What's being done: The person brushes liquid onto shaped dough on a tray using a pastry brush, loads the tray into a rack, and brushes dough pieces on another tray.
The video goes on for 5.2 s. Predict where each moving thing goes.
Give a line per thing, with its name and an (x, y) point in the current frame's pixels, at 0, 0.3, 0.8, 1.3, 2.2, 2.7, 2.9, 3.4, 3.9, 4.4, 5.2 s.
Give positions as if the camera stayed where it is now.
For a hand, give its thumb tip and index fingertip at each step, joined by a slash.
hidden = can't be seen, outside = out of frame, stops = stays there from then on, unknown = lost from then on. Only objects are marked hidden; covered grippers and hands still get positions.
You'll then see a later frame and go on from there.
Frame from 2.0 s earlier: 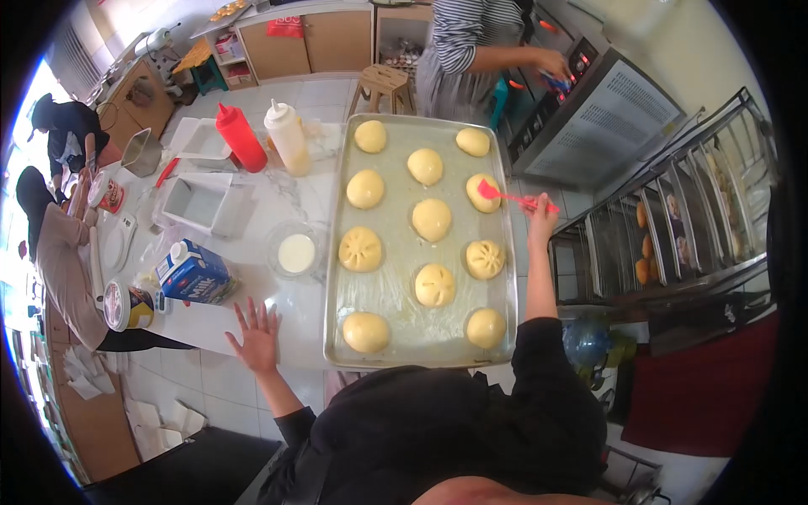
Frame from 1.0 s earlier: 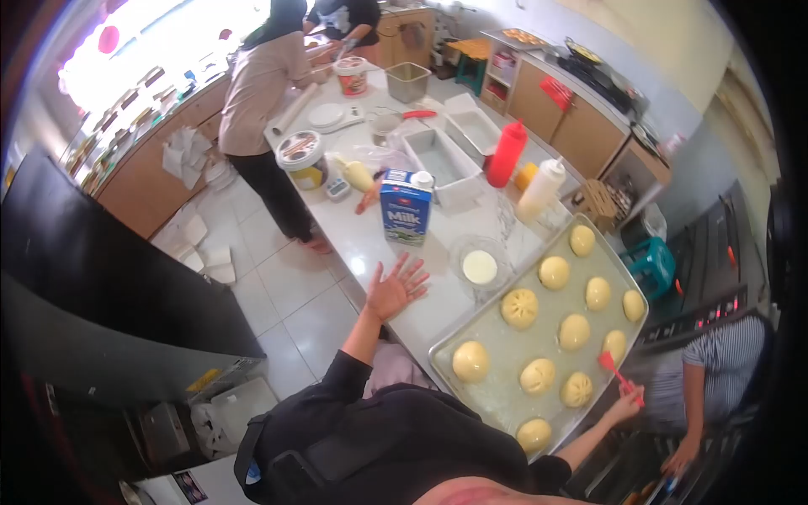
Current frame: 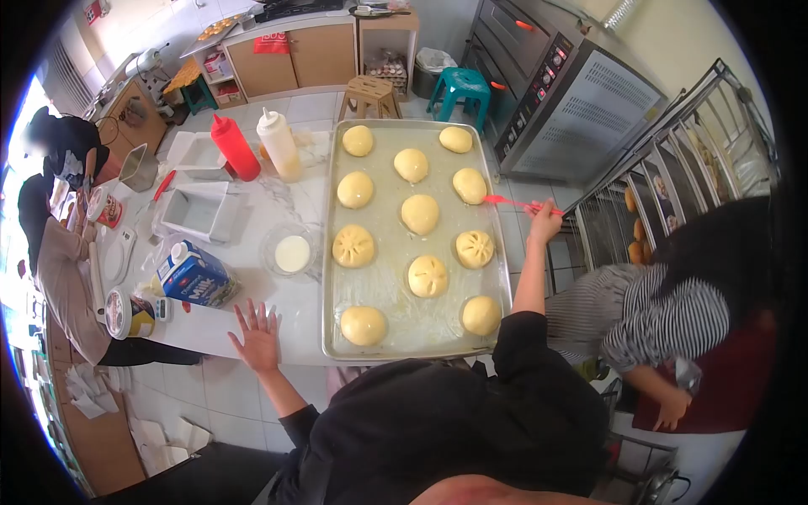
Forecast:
red silicone pastry brush: (521, 205) (504, 186) (506, 207) (511, 210) (316, 228) (475, 173) (502, 172) (488, 154) (520, 183) (499, 189) (502, 179)
right hand: (548, 196)/(538, 200) (532, 186)/(523, 188) (536, 210)/(523, 212) (535, 204)/(521, 210) (321, 209)/(324, 225) (518, 162)/(506, 173) (535, 157)/(524, 169) (504, 129)/(497, 146) (546, 160)/(539, 175) (522, 169)/(512, 185) (532, 175)/(521, 180)

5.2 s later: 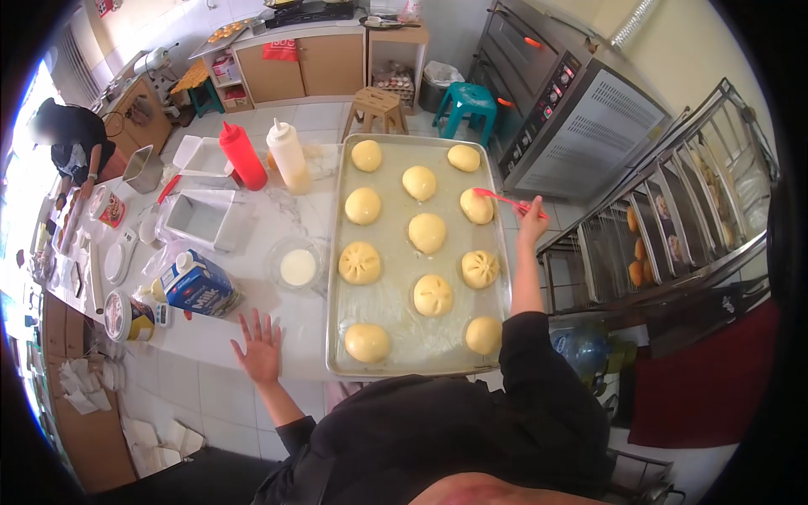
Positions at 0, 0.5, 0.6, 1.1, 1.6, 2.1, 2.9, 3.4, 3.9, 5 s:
red silicone pastry brush: (509, 201) (532, 238) (543, 243) (513, 258) (375, 280) (398, 268) (498, 155) (498, 161) (511, 161) (488, 164)
small clear bowl of milk: (298, 265) (298, 265) (298, 265) (293, 267) (327, 285) (347, 280) (347, 261) (290, 267) (291, 279) (295, 279)
right hand: (538, 197)/(527, 202) (566, 235)/(552, 244) (577, 242)/(561, 249) (554, 259)/(541, 259) (398, 261)/(387, 271) (423, 243)/(411, 258) (528, 154)/(519, 157) (525, 156)/(516, 158) (527, 158)/(520, 160) (495, 165)/(495, 165)

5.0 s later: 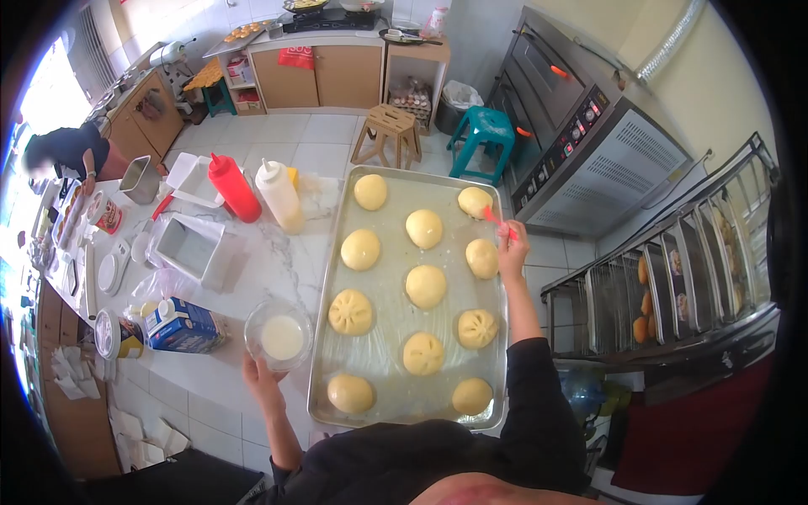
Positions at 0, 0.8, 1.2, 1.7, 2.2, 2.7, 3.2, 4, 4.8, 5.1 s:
red silicone pastry brush: (500, 223) (367, 351) (387, 334) (448, 269) (526, 203) (521, 209) (514, 193) (486, 210) (519, 214) (526, 200)
small clear bowl of milk: (279, 335) (334, 353) (344, 347) (356, 329) (328, 328) (301, 327) (283, 326) (278, 326) (272, 324) (271, 328)
left hand: (260, 356)/(256, 339) (302, 375)/(297, 352) (311, 366)/(305, 344) (324, 346)/(324, 324) (300, 345)/(297, 323) (279, 346)/(276, 327) (264, 348)/(261, 330) (260, 350)/(256, 332) (255, 348)/(249, 328) (254, 348)/(248, 332)
right hand: (508, 226)/(508, 225) (384, 327)/(382, 337) (411, 303)/(404, 317) (497, 236)/(485, 250) (554, 198)/(543, 201) (554, 210)/(543, 210) (540, 187)/(531, 191) (499, 196)/(497, 204) (537, 210)/(530, 214) (549, 193)/(537, 197)

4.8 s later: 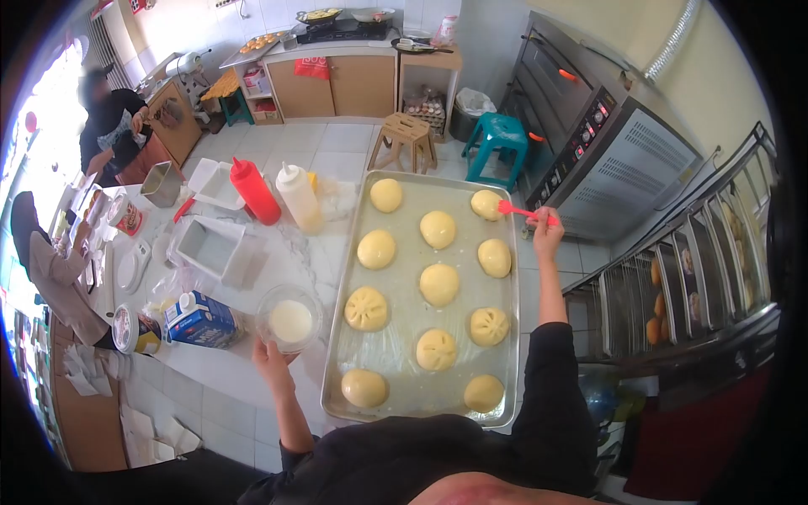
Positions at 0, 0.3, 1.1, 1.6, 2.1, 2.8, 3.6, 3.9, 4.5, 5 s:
red silicone pastry brush: (528, 213) (534, 200) (353, 324) (297, 357) stops
small clear bowl of milk: (289, 318) (288, 322) (284, 335) (270, 338) stops
baking tray of round buns: (429, 295) (429, 295) (429, 295) (429, 295) (429, 295) (460, 323) (496, 338) (617, 279) (752, 234) (756, 228)
left hand: (272, 340)/(267, 321) (271, 340)/(266, 325) (271, 352)/(268, 339) (253, 359)/(248, 346) (305, 429)/(292, 418) (410, 429)/(380, 428) (402, 435)/(398, 429) (504, 399)/(509, 380) (758, 220)/(743, 217) (758, 192)/(751, 189)
right hand: (545, 209)/(538, 213) (556, 193)/(545, 197) (383, 308)/(371, 317) (314, 368)/(326, 351) (532, 318)/(550, 311) (533, 351)/(535, 346) (570, 375)/(567, 363) (683, 337)/(683, 325) unknown

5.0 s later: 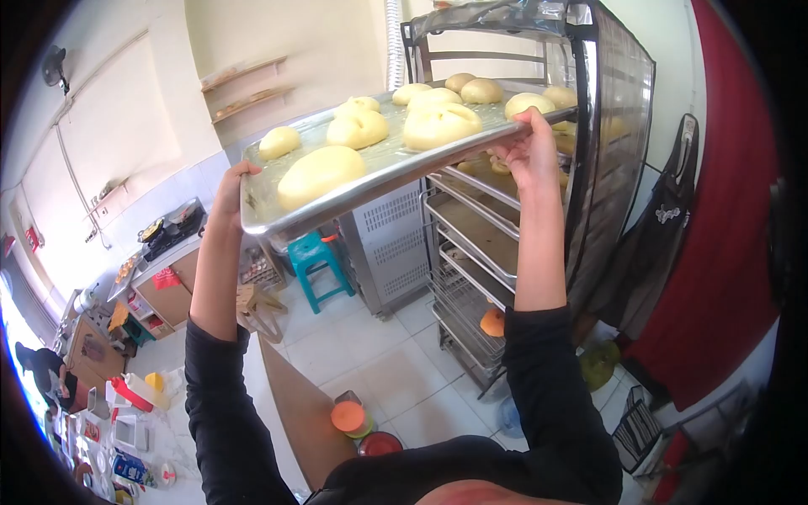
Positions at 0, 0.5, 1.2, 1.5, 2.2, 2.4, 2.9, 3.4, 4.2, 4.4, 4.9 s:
baking tray of round buns: (398, 145) (484, 112) (520, 95) (515, 91) (515, 91) (515, 91) hidden hidden hidden hidden hidden
baking tray of flower-shaped and assorted dough: (495, 174) (495, 174) (495, 174) (501, 172) (421, 235) (367, 273) (243, 378) (255, 435) (242, 447) (241, 444) (233, 441)
left hand: (256, 165)/(275, 163) (390, 101)/(399, 105) (480, 83)/(480, 99) (496, 181)/(472, 176) (318, 276)/(316, 247) (257, 339)/(253, 299) (188, 460)/(172, 428) outside outside (290, 504)/outside outside
right hand: (521, 109)/(510, 109) (587, 241)/(551, 230) (562, 360)/(549, 353) (561, 346)/(548, 340) (530, 229)/(517, 221) (482, 270)/(478, 253) (337, 362)/(331, 344) (314, 412)/(304, 402) (251, 385)/(248, 391) (254, 384)/(254, 390) (280, 431)/(288, 438)

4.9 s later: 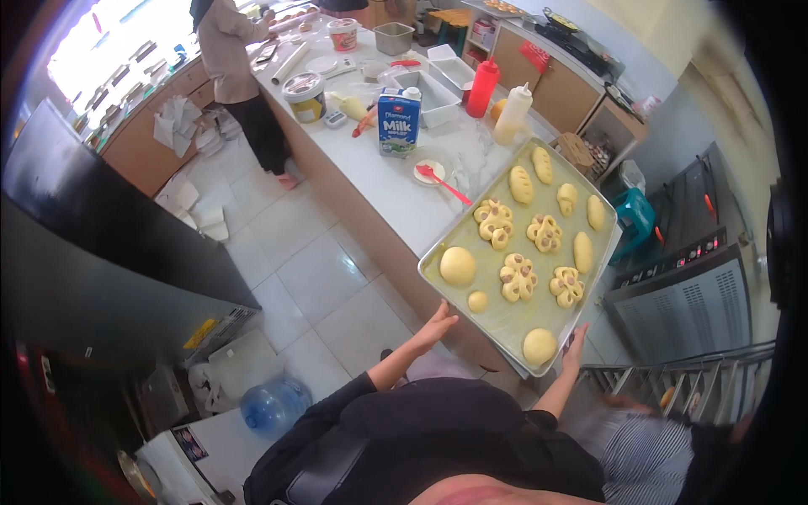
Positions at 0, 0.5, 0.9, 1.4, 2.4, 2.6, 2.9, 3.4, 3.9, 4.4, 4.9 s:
red silicone pastry brush: (443, 184) (443, 184) (448, 165) (493, 202) (492, 289) (504, 287) (516, 287) (502, 266) (514, 256) (511, 300) (505, 297)
left hand: (459, 315)/(444, 298) (388, 229)/(374, 213) (410, 166)/(397, 163) (413, 175)/(414, 157) stops
right hand: (587, 324)/(567, 320) (490, 232)/(501, 215) (460, 161)/(462, 164) (533, 212)/(522, 209) (529, 303)/(516, 300) (540, 305)/(528, 301) (551, 304)/(539, 299) (541, 271)/(529, 271) (547, 258)/(535, 258) (543, 316)/(533, 312) (541, 310)/(529, 307)

